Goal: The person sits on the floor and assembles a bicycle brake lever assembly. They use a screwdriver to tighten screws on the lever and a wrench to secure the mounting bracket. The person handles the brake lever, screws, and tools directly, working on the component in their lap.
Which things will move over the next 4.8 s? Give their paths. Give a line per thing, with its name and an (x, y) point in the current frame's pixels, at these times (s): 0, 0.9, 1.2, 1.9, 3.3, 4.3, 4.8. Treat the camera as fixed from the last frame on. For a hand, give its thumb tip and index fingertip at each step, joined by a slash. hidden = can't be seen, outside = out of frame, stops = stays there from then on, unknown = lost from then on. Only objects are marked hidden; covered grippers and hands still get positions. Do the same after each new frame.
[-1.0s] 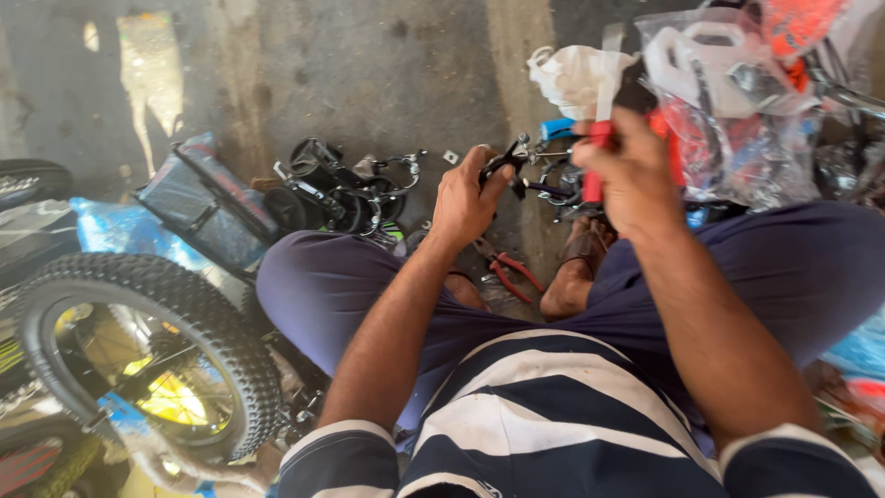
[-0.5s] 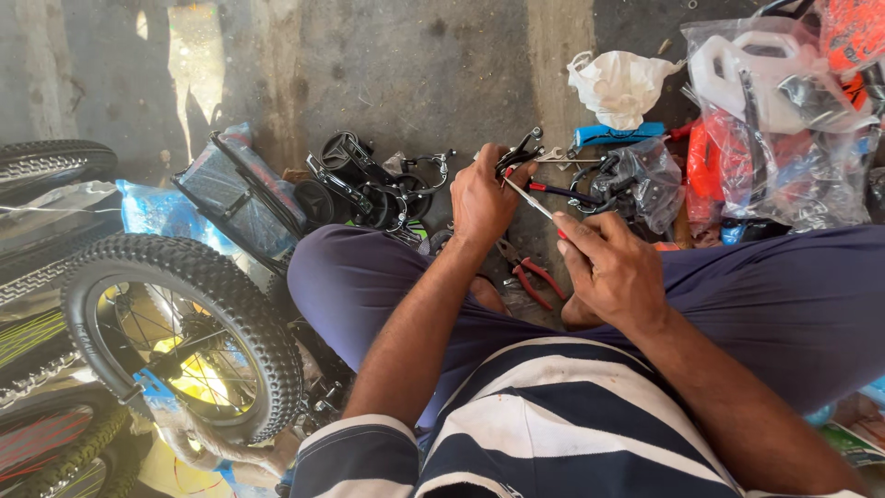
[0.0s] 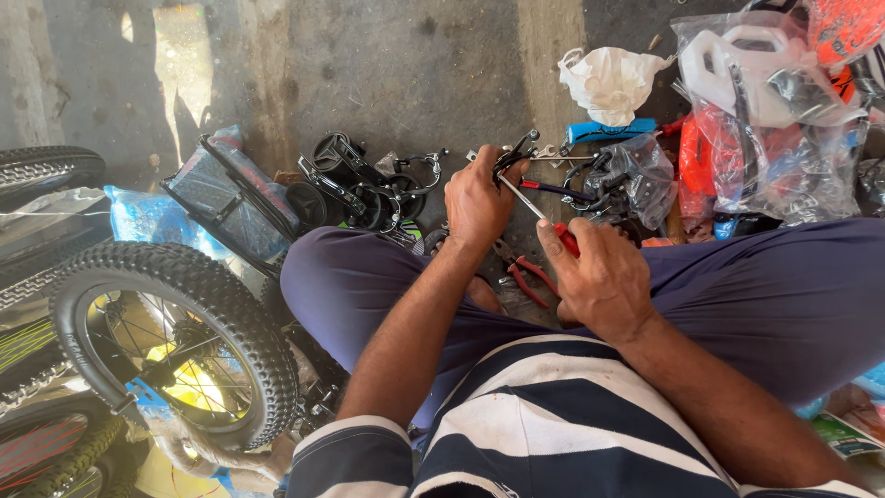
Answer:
red-handled screwdriver: (550, 225) (553, 233) (549, 218) (589, 185) (611, 132) (573, 190) (567, 201)
black bicycle brake caliper: (510, 158) (515, 156) (515, 155) (466, 154) (491, 161) stops
black bicycle brake caliper: (592, 185) (592, 185) (592, 185) (592, 185) (556, 148) (524, 137) (526, 145)
left hand: (526, 163)/(500, 162) (528, 168)/(502, 169) (524, 166)/(498, 166) (492, 189)/(467, 157) (569, 155)/(555, 137) (541, 142)/(520, 139) (542, 145)/(518, 147)
right hand: (562, 258)/(544, 223) (561, 236)/(547, 227) (554, 242)/(556, 218) (574, 194)/(582, 183) (589, 137)/(594, 124) (583, 222)/(567, 200) (584, 225)/(574, 198)

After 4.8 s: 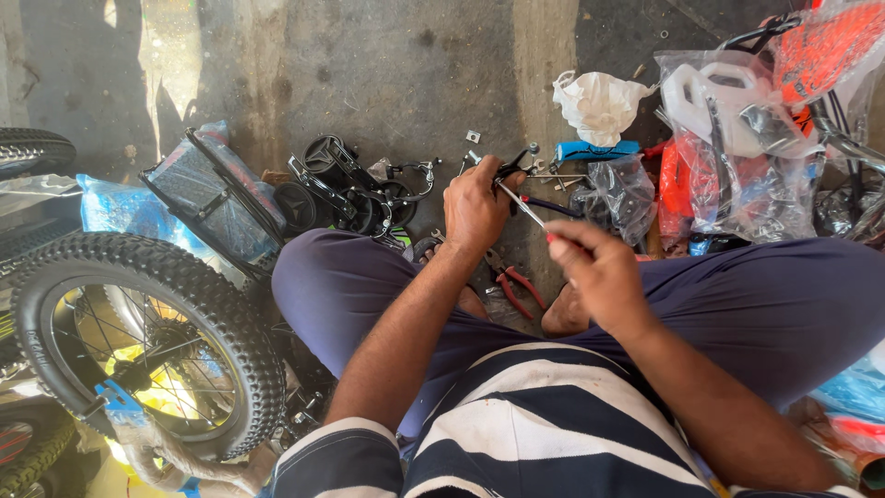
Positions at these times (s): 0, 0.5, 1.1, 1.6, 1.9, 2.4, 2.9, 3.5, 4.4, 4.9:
red-handled screwdriver: (545, 228) (551, 238) (541, 251) stops
black bicycle brake caliper: (507, 172) (502, 164) (538, 166) (567, 182) (567, 199) (564, 201) (495, 151) (506, 152) (538, 183) (531, 185)
pliers with worn red handles: (510, 281) (510, 281) (510, 281) (510, 281) (510, 281) (510, 281) (501, 285) (509, 265) (617, 205) (601, 214)
left hand: (522, 172)/(498, 172) (511, 172)/(495, 161) (527, 172)/(547, 168) (567, 200)/(548, 179) (576, 227)/(553, 189) (577, 227)/(549, 188) (461, 149)/(506, 163) (472, 151)/(521, 165) (514, 158)/(534, 182) (533, 180)/(521, 178)
right hand: (559, 252)/(551, 225) (551, 246)/(553, 230) (550, 203)/(540, 207) (620, 161)/(620, 153) (599, 172)/(612, 175) (591, 166)/(603, 177) (505, 290)/(506, 282) (507, 270)/(514, 273) (620, 240)/(630, 222) (600, 249)/(616, 240)

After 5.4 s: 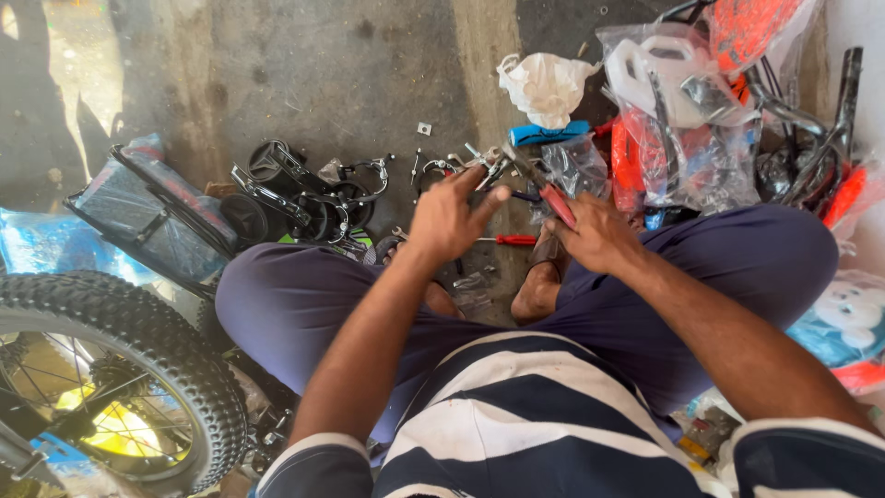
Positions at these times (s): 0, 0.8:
black bicycle brake caliper: (488, 172) (458, 127)
pliers with worn red handles: (545, 191) (477, 229)
left hand: (502, 188)/(479, 164) (421, 143)/(454, 135)
right hand: (545, 223)/(556, 207) (491, 166)/(486, 157)

